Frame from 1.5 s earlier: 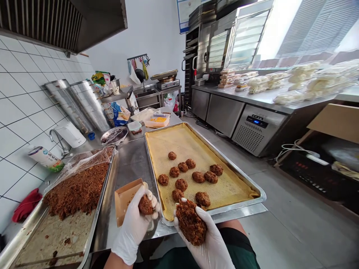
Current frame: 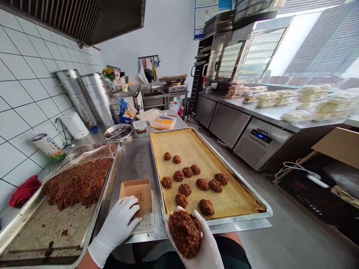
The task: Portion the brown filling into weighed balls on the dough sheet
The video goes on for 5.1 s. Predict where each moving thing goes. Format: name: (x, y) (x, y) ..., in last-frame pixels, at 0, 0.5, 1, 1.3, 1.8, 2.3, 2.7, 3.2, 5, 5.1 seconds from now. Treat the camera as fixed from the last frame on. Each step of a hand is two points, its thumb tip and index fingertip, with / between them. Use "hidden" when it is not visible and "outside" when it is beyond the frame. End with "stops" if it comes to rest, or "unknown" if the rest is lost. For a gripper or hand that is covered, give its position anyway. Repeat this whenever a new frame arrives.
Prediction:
large lump of brown filling: (185, 233) (182, 249) (172, 252) (171, 239) (175, 255) (177, 249) (183, 250) (180, 248) (188, 245) (188, 245)
brown filling ball: hidden hidden hidden hidden (160, 232) (164, 238) (137, 218) (137, 194) (123, 197) (123, 198)
left hand: (137, 218)/(141, 209) (186, 245)/(182, 228) (174, 238)/(173, 249) (164, 227)/(168, 212) (170, 222)/(167, 234) (170, 242)/(174, 227) (139, 210)/(144, 203) (122, 188)/(124, 183) (130, 185)/(129, 190) (130, 187)/(128, 191)
right hand: (194, 211)/(182, 207) (182, 221)/(175, 213) unknown

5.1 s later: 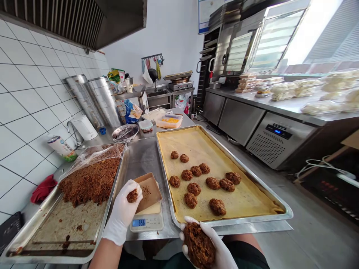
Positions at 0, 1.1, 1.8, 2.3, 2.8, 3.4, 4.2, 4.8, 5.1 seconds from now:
large lump of brown filling: (199, 244) (200, 246) (204, 245) (205, 245) (207, 244) (206, 243) (209, 245) (211, 248) (215, 249)
brown filling ball: (132, 196) (133, 209) (139, 215) (140, 215) (143, 205) (145, 206) (144, 211) (145, 207) (158, 212)
left hand: (138, 185)/(137, 189) (132, 190)/(140, 201) (140, 190)/(146, 193) (137, 193)/(147, 209) (150, 200)/(149, 197) (144, 193)/(151, 196) (144, 190)/(145, 199) (149, 199)/(147, 195) (160, 196)/(162, 204)
right hand: (199, 220)/(189, 218) (200, 222)/(190, 219) (204, 223)/(193, 217) (204, 222)/(194, 218) (206, 223)/(196, 218) (204, 222)/(195, 218) (206, 221)/(197, 218) (211, 221)/(199, 221) (215, 222)/(203, 222)

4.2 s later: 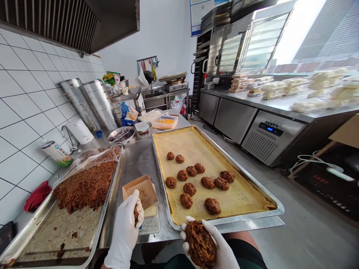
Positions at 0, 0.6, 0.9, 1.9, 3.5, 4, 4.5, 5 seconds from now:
large lump of brown filling: (200, 244) (202, 246) (206, 248) (238, 242) (178, 244) (180, 243) (184, 239) (182, 237)
brown filling ball: (136, 214) (136, 209) (147, 214) (175, 165) (165, 162) stops
brown filling ball: hidden hidden hidden hidden (170, 233) (168, 234) (140, 196) (144, 196)
left hand: (136, 192)/(138, 202) (141, 201)/(140, 197) (152, 198)/(154, 206) (189, 164)/(183, 171) (175, 227)/(176, 223) (174, 226)/(176, 224) (148, 195)/(146, 190) (123, 197)/(129, 187)
right hand: (196, 220)/(188, 218) (202, 220)/(191, 220) (205, 221)/(195, 221) (244, 221)/(227, 215) (178, 219)/(173, 212) (181, 219)/(174, 218) (180, 217)/(179, 215) (181, 215)/(177, 214)

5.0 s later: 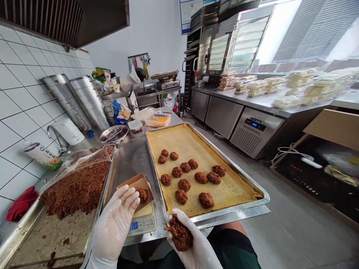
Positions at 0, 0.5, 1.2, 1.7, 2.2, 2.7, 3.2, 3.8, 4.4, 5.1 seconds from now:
large lump of brown filling: (180, 234) (177, 233) (178, 232) (177, 234) (177, 234) (178, 234) (178, 234) (177, 233) (180, 240) (188, 233)
brown filling ball: (142, 196) (142, 196) (142, 196) (142, 196) (142, 196) (142, 196) (142, 196) (142, 196) (142, 196) (131, 188)
left hand: (119, 198)/(124, 187) (137, 210)/(132, 202) (141, 211)/(140, 215) (133, 206)/(139, 217) (148, 212)/(147, 217) (145, 205)/(148, 216) (147, 209)/(143, 225) (145, 210)/(149, 212) (194, 256)/(179, 207) (134, 177)/(139, 182)
right hand: (178, 212)/(175, 211) (174, 211)/(171, 210) (176, 211)/(172, 210) (175, 211)/(171, 211) (176, 211)/(171, 211) (175, 212)/(171, 212) (175, 212)/(170, 212) (177, 211)/(170, 211) (184, 212)/(182, 199) (185, 209)/(179, 209)

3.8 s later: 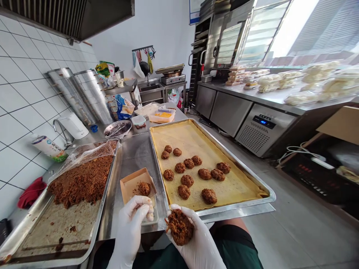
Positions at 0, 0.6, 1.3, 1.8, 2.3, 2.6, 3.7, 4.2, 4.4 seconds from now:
large lump of brown filling: (180, 226) (184, 233) (191, 228) (188, 226) (186, 229) (186, 230) hidden (202, 226) (216, 229)
brown filling ball: (144, 188) (144, 188) (135, 182) (133, 201) (137, 204) (130, 210) (135, 205) (151, 205) (154, 197)
left hand: (149, 203)/(153, 206) (197, 250)/(183, 202) (138, 172)/(143, 176) (139, 193)/(138, 186) (132, 192)/(138, 195) (125, 192)/(136, 202) (135, 193)/(141, 197) (165, 196)/(161, 194) (177, 192)/(170, 189)
right hand: (181, 206)/(174, 206) (188, 207)/(186, 194) (189, 205)/(182, 204) (188, 206)/(181, 205) (184, 208)/(179, 207) (184, 209)/(179, 207) unknown

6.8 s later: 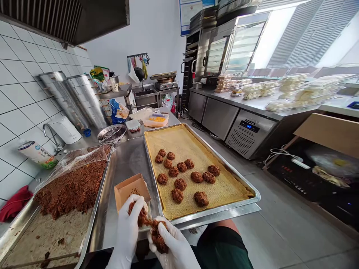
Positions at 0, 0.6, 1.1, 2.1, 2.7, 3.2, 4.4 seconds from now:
large lump of brown filling: (159, 238) (174, 228) (179, 238) (171, 229) (173, 231) (176, 231) (179, 226)
brown filling ball: (138, 214) (136, 200) stops
left hand: (143, 199)/(143, 211) (133, 213)/(134, 204) (120, 219)/(125, 211) (161, 234)/(168, 225) (135, 201)/(139, 199) (132, 200)/(135, 201) (171, 229)/(180, 225)
right hand: (160, 221)/(154, 221) (173, 213)/(171, 210) (174, 211)/(175, 228) (164, 227)/(159, 217) (172, 220)/(165, 218) (174, 220)/(167, 218) (178, 210)/(169, 211)

